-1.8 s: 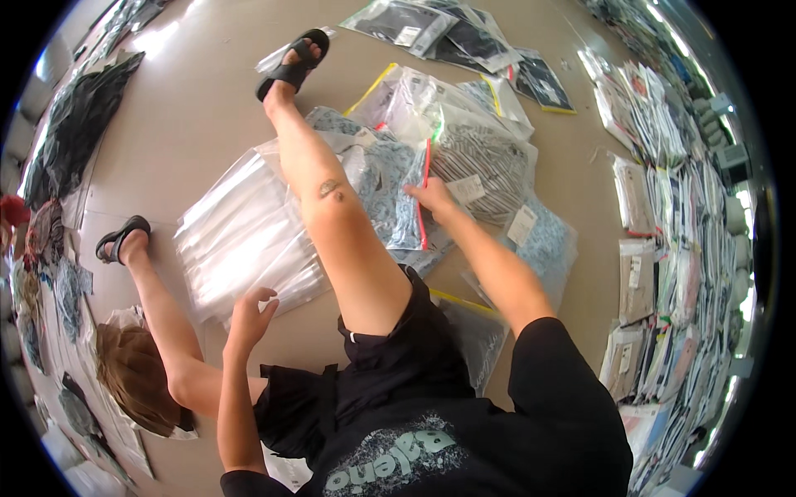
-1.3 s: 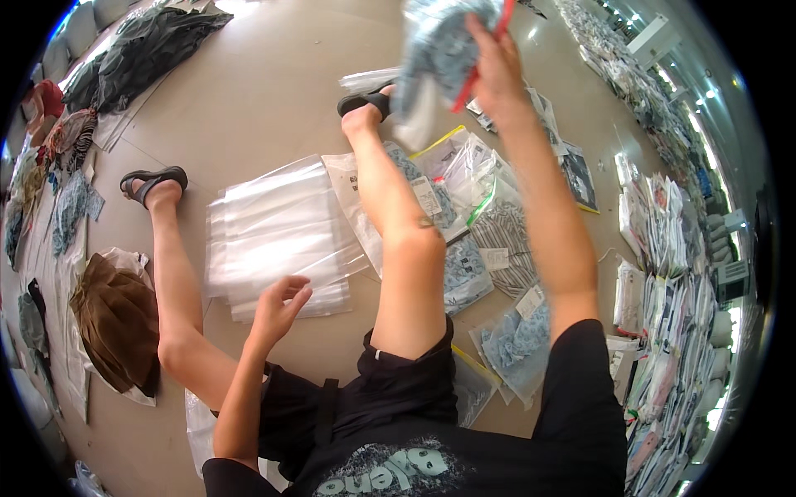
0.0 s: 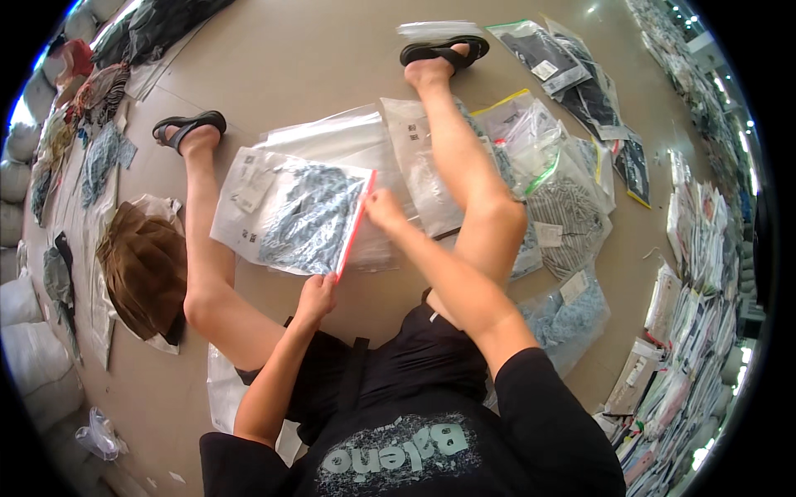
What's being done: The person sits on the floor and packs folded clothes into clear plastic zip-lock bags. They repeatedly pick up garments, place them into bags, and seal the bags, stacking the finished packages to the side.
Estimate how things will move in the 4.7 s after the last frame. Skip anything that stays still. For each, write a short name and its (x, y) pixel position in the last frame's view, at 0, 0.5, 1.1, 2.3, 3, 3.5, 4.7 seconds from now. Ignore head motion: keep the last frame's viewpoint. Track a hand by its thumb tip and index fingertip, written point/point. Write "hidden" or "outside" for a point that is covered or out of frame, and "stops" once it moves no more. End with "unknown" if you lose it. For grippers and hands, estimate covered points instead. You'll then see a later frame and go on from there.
frosted bag with red zipper: (294, 214) (298, 220) (318, 238) (318, 243) (198, 353) (253, 412) (253, 412)
blue patterned garment: (311, 217) (314, 224) (338, 239) (330, 246) (344, 229) (330, 225) (386, 236)
left hand: (331, 273)/(328, 289) (351, 248)/(339, 244) (267, 212)/(250, 199) (253, 204)/(254, 211) (150, 397)/(159, 399) (196, 368)/(191, 367) (317, 249)/(317, 245)
right hand: (361, 194)/(368, 208) (375, 185)/(381, 200) (301, 224)/(296, 204) (345, 235)/(363, 190) (355, 205)/(359, 176) (313, 233)/(324, 186) (391, 249)/(366, 237)

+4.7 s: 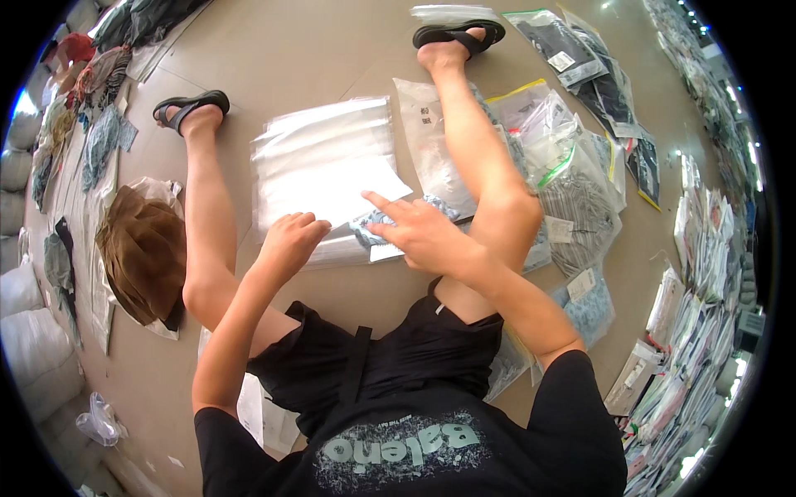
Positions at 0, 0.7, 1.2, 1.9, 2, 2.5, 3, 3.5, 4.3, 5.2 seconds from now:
blue patterned garment: (398, 224) (423, 238) (404, 256) (343, 214) (323, 232) (336, 236) (319, 175) (327, 169) (313, 178) (315, 176)
clear zip-lock bag: (328, 186) (339, 177) (340, 184) (350, 189) (351, 188) (320, 179) (312, 177) (325, 179) (322, 191) (320, 191)
left hand: (324, 233)/(323, 229) (330, 241)/(331, 235) (349, 254)/(350, 249) (344, 251)/(343, 234) (342, 247)/(338, 225) (338, 244)/(343, 223) (326, 246)/(326, 232) (326, 251)/(328, 246) (401, 235)/(399, 231) (302, 227)/(291, 219)
right hand: (402, 237)/(377, 223) (385, 254)/(380, 244) (379, 272)/(375, 263) (362, 246)/(343, 205) (348, 261)/(328, 226) (340, 225)/(334, 211) (343, 188)/(353, 154) (345, 217)/(343, 184) (407, 214)/(418, 224) (336, 153)/(360, 135)

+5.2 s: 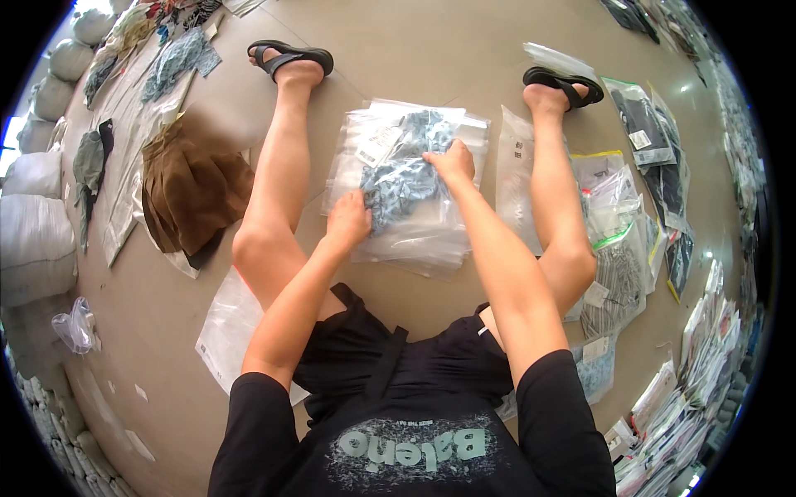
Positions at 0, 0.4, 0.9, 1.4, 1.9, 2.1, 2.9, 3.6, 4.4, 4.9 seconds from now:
blue patterned garment: (405, 168) (502, 139) (616, 381) (588, 377) stops
clear zip-lock bag: (408, 184) (516, 162) (609, 382) (587, 385) stops
frosted bag with black zipper: (516, 180) (516, 180) (516, 180) (549, 189) (611, 206) (636, 157) (368, 172) (375, 206) (376, 192) (400, 199)
blue patterned garment: (573, 197) (573, 197) (573, 197) (563, 193) (605, 182) (630, 127) (371, 149) (390, 177) (395, 175) (399, 170)
left hand: (368, 211)/(359, 200) (371, 203)/(360, 185) (370, 207)/(366, 186) (374, 214)/(374, 200) (384, 230)/(385, 219) (398, 228)/(399, 218) (405, 234)/(413, 248) (404, 297)/(376, 305) (444, 230)/(443, 221) (349, 150)/(333, 153)
right hand: (424, 153)/(450, 145) (534, 126)/(547, 110) (637, 381)/(641, 374) (575, 253)/(591, 248) (643, 161)/(647, 161) (650, 89)/(650, 85) (412, 230)/(414, 243) (464, 189)/(466, 205) (441, 234)/(438, 229) (383, 197)/(409, 160)

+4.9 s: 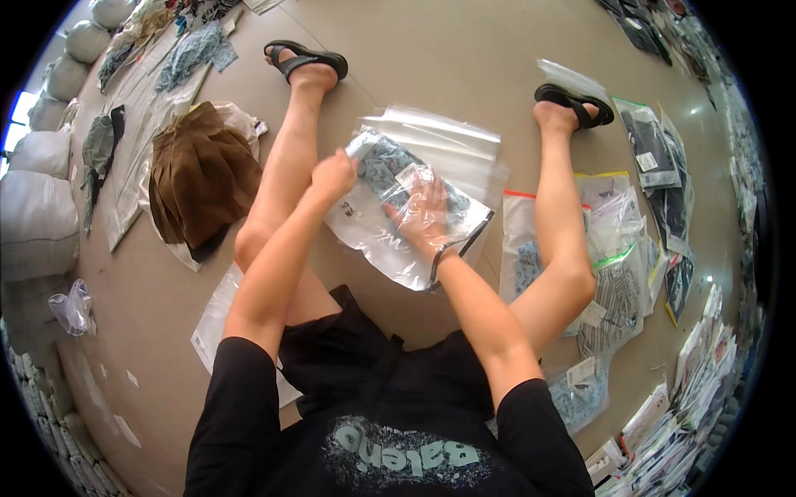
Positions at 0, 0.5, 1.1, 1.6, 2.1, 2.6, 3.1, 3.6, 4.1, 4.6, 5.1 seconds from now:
frosted bag with black zipper: (404, 209) (345, 207) (199, 341) (214, 345) stops
blue patterned garment: (404, 180) (376, 203) (419, 239) (390, 240) (491, 235) (476, 298) (469, 293) (477, 301) (476, 310) (481, 297) (450, 308)
clear zip-lock bag: hidden hidden hidden (412, 206) (409, 215) (431, 205) (430, 204) (418, 212) (410, 220) (410, 225) (412, 236)
left hand: (356, 157)/(341, 159) (281, 136)/(286, 139) (173, 346)/(162, 345) (332, 309)/(323, 308) (426, 294)/(434, 286) (428, 267)/(431, 261) (413, 285)/(407, 283) (413, 298)/(406, 291) (433, 310)/(432, 304) (362, 274)/(367, 268) (428, 312)/(441, 290)
right hand: (387, 206)/(415, 170) (417, 216)/(412, 194) (410, 235)/(426, 187) (377, 249)/(405, 208) (491, 263)/(490, 241) (468, 305)/(460, 297) (444, 313)/(446, 310) (459, 317)/(459, 315) (460, 326)/(460, 325) (484, 309)/(468, 299) (454, 322)/(449, 300)

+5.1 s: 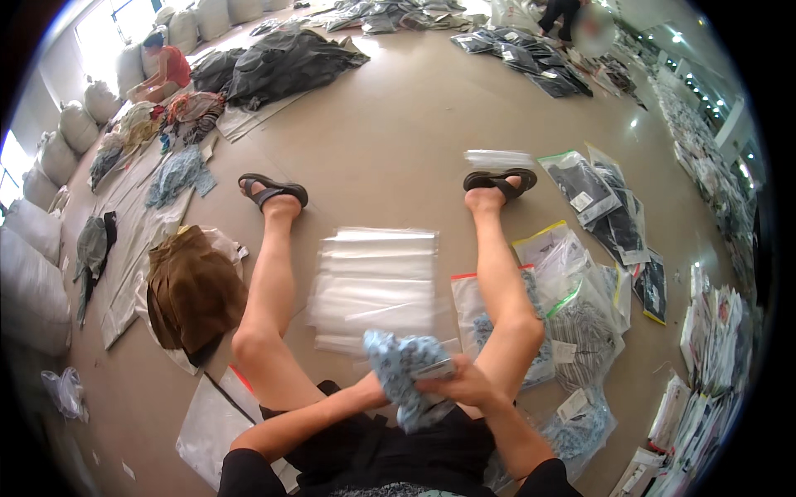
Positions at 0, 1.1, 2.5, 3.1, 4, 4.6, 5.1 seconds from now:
blue patterned garment: (410, 375) (380, 317) (390, 298) (388, 295) (388, 295) (392, 282) (578, 400)
clear zip-lock bag: (376, 329) (367, 317) (392, 312) (392, 309) (391, 305) (391, 274) (578, 409)
left hand: (402, 390)/(410, 370) (399, 376)/(425, 361) (381, 381)/(377, 365) (424, 377)/(425, 367) (367, 293)/(351, 286) (365, 276)/(361, 242) (405, 340)/(406, 338)
right hand: (415, 385)/(409, 369) (387, 302)/(373, 300) (435, 367)/(440, 362) (433, 365)/(432, 359) (439, 361)/(436, 354) (448, 296)/(439, 277) (602, 399)/(601, 397)

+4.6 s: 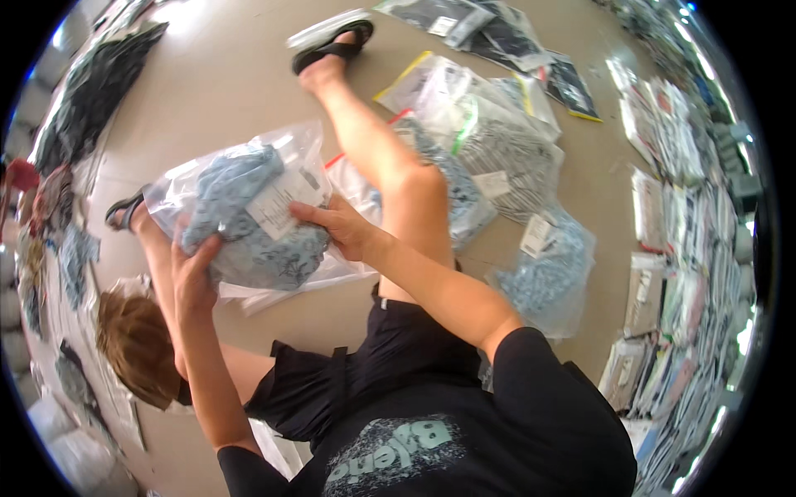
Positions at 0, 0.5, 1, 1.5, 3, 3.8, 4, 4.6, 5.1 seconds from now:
blue patterned garment: (252, 217) (538, 232) (536, 251) stops
clear zip-lock bag: (246, 211) (543, 243) (536, 265) stops
red-zipper bag with blue garment: (429, 184) (429, 184) (414, 187) (379, 84) (270, 232) (284, 241) (288, 237) (292, 204) (318, 224)
left hand: (211, 236)/(197, 204) (312, 260)/(314, 257) (292, 272)/(292, 269) (320, 153)/(243, 106) (298, 272)/(312, 286) (317, 284)/(306, 286) (310, 276)/(306, 274) (309, 268)/(306, 259) (364, 273)/(359, 268)
right hand: (302, 201)/(296, 182) (566, 222)/(564, 218) (462, 180)/(468, 164) (318, 13)/(326, 15) (304, 264)/(313, 276) (327, 201)/(336, 214) (324, 215)/(331, 222) (324, 215)/(333, 218) (310, 245)/(302, 228)

